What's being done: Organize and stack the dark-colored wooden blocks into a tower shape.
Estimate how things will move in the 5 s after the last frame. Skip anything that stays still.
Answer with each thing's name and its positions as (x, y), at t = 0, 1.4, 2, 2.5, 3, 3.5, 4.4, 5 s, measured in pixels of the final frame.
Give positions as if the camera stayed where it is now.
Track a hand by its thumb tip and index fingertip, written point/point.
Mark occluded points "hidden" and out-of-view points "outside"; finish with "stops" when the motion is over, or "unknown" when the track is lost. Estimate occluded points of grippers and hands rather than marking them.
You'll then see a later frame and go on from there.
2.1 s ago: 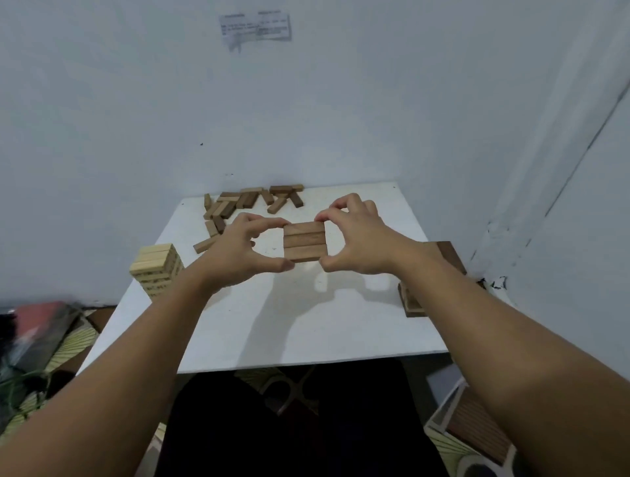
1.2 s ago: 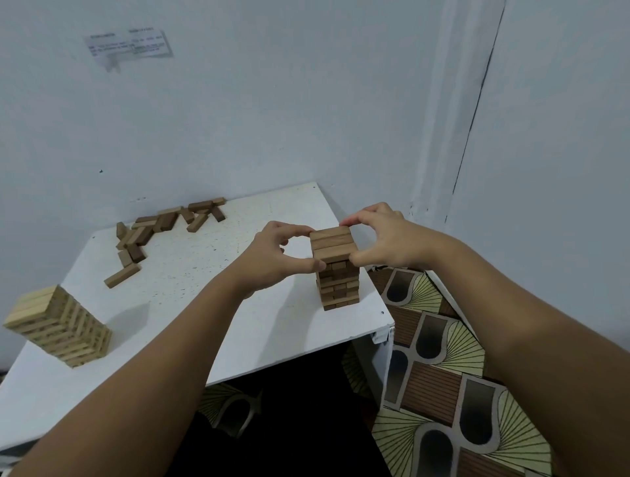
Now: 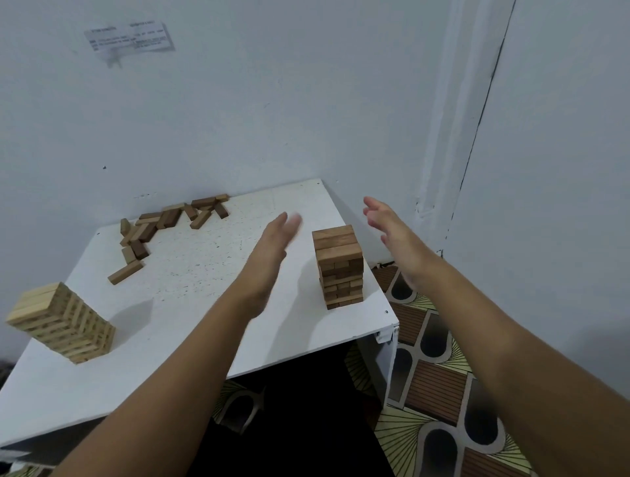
medium brown wooden block: (125, 272) (125, 272) (125, 272) (126, 270) (110, 250) (155, 241) (212, 307) (212, 306)
pair of tan and dark wooden blocks: (134, 252) (134, 252) (134, 252) (128, 249) (160, 249) (205, 275) (231, 303) (231, 305)
left hand: (305, 220)/(288, 211) (201, 181)/(201, 184) (66, 265)/(71, 261) (123, 276)/(119, 271) (102, 257)/(102, 253) (147, 248)/(141, 246) (215, 305)/(210, 292) (218, 313)/(214, 302)
right hand: (365, 209)/(361, 196) (283, 159)/(276, 157) (139, 260)/(138, 249) (149, 253)/(118, 251) (175, 257)/(155, 250) (214, 293)/(201, 283) (235, 313)/(235, 293) (240, 307)/(237, 295)

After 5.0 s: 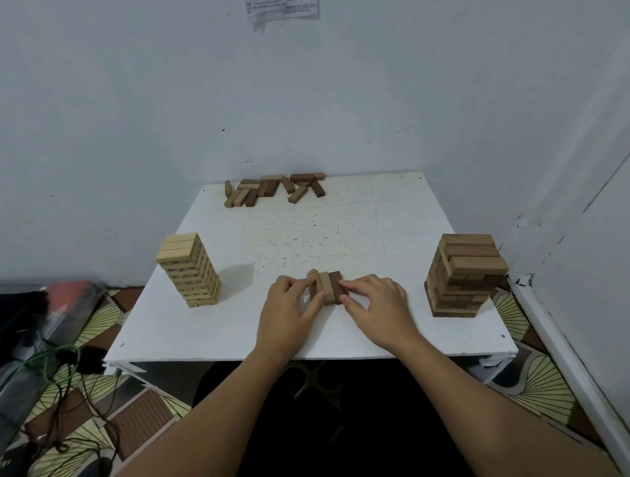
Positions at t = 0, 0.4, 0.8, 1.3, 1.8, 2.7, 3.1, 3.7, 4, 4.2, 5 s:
medium brown wooden block: (314, 283) (317, 282) (316, 281) (315, 287) (316, 279) (316, 292) (318, 298) (320, 296) (321, 296) (321, 297) (305, 270)
pair of tan and dark wooden blocks: (332, 287) (333, 286) (334, 286) (330, 289) (331, 291) (330, 299) (337, 300) (339, 299) (338, 298) (339, 299) (325, 270)
left hand: (322, 292)/(315, 280) (326, 297)/(319, 279) (320, 297)/(317, 278) (341, 299)/(316, 271) (315, 273)/(300, 248) (309, 266)/(309, 291) (310, 272)/(313, 293) (328, 300)/(318, 273) (328, 319)/(327, 277) (330, 317)/(327, 277) (314, 293)/(316, 253)
right hand: (344, 292)/(339, 279) (347, 291)/(342, 278) (348, 292)/(348, 279) (348, 291)/(344, 295) (362, 270)/(356, 260) (351, 266)/(351, 250) (356, 259)/(353, 249) (345, 275)/(339, 253) (343, 324)/(336, 277) (342, 322)/(335, 280) (326, 293)/(319, 250)

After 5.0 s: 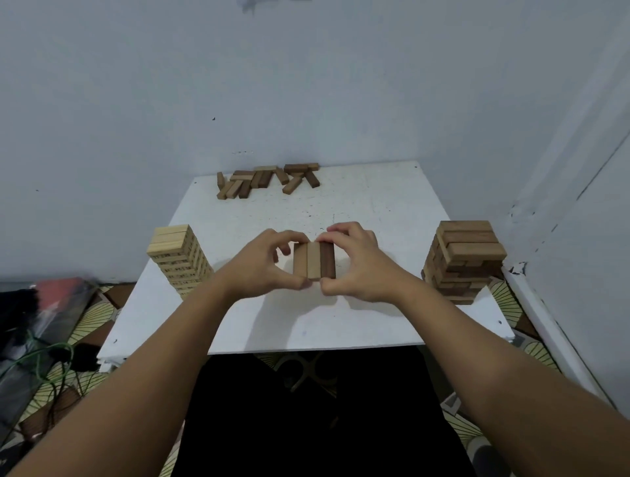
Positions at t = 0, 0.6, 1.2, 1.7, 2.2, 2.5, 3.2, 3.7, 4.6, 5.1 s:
medium brown wooden block: (301, 261) (399, 218) (454, 230) stops
pair of tan and dark wooden blocks: (321, 261) (427, 217) (480, 231) stops
left hand: (310, 284)/(311, 244) (415, 245)/(411, 200) (472, 251)/(466, 215) (465, 265)/(453, 212) (463, 263)/(454, 222) (471, 264)/(448, 213) (457, 197)/(506, 227) (431, 209)/(429, 222) (427, 234)/(429, 251) (416, 227)/(409, 235)
right hand: (322, 284)/(314, 241) (434, 243)/(416, 190) (489, 254)/(470, 206) (485, 255)/(479, 197) (481, 261)/(471, 221) (487, 262)/(473, 211) (522, 210)/(481, 207) (533, 221)/(480, 219) (524, 247)/(455, 250) (552, 222)/(490, 225)

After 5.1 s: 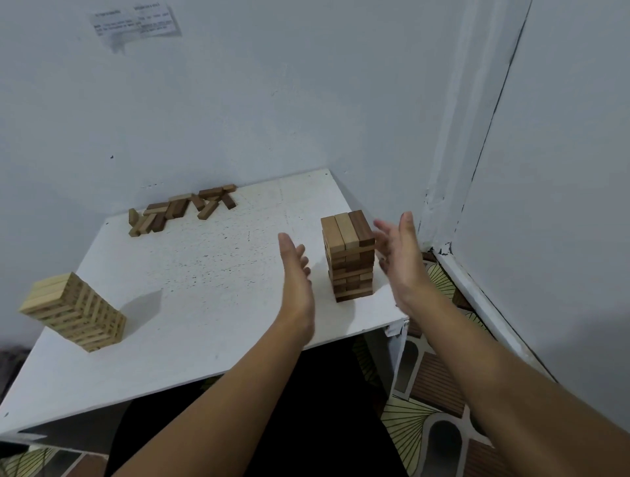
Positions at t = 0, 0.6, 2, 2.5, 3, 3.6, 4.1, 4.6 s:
light brown wooden block: (208, 209) (208, 209) (199, 213) (203, 212) (205, 240) (201, 301) stops
pair of dark brown wooden blocks: (222, 198) (222, 198) (211, 195) (219, 205) (218, 234) (216, 298) (215, 306) (213, 313)
left hand: (288, 235)/(304, 242) (199, 242)/(196, 239) (207, 217)/(206, 215) (211, 219)/(212, 211) (207, 249)/(216, 241) (211, 318)/(210, 296) (222, 318)/(198, 293) (210, 329)/(187, 293)
right hand: (406, 210)/(372, 219) (210, 193)/(224, 201) (214, 198)/(213, 191) (221, 208)/(219, 206) (219, 244)/(218, 241) (218, 308)/(216, 298) (239, 298)/(232, 276) (239, 300)/(236, 278)

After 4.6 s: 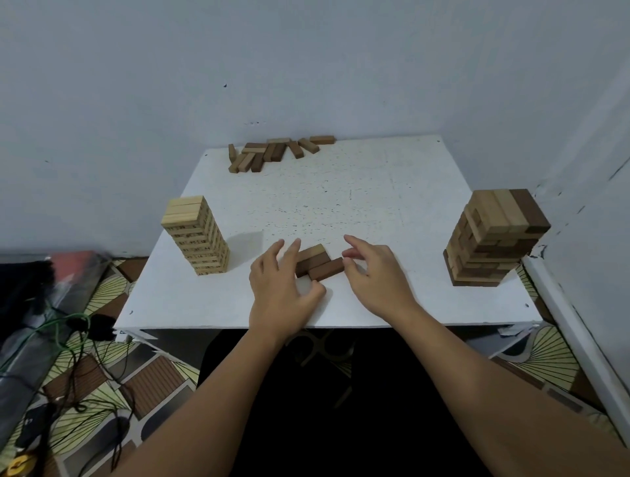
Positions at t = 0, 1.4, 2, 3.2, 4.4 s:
light brown wooden block: (310, 253) (311, 249) (309, 249) (310, 248) (526, 183)
pair of dark brown wooden blocks: (321, 266) (315, 264) (314, 263) (314, 264) (525, 203)
left hand: (316, 280)/(297, 239) (308, 277)/(290, 249) (270, 219)/(282, 216) (308, 281)/(305, 246) (510, 221)/(506, 185)
right hand: (348, 258)/(346, 235) (338, 261)/(334, 257) (335, 221)/(332, 213) (331, 273)/(321, 238) (553, 223)/(535, 171)

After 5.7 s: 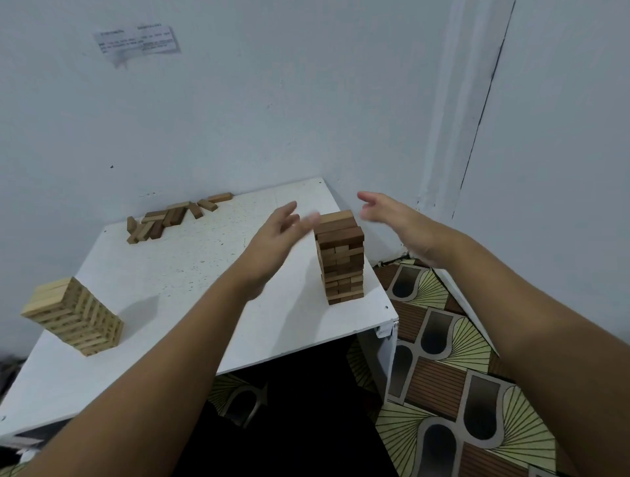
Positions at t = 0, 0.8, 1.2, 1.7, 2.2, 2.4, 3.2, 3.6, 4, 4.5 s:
left hand: (319, 215)/(301, 202) (311, 202)/(354, 216) (294, 218)/(352, 229) (292, 220)/(349, 226) (298, 246)/(339, 249) (298, 247)/(340, 247) (264, 227)/(269, 230) (201, 243)/(194, 235) (195, 235)/(183, 229) (199, 213)/(199, 209)
right hand: (356, 213)/(353, 192) (357, 205)/(342, 201) (371, 217)/(340, 218) (372, 224)/(337, 227) (378, 244)/(337, 250) (373, 249)/(338, 253) (384, 171)/(357, 177) (205, 189)/(211, 192) (216, 232)/(222, 220) (211, 209)/(206, 198)

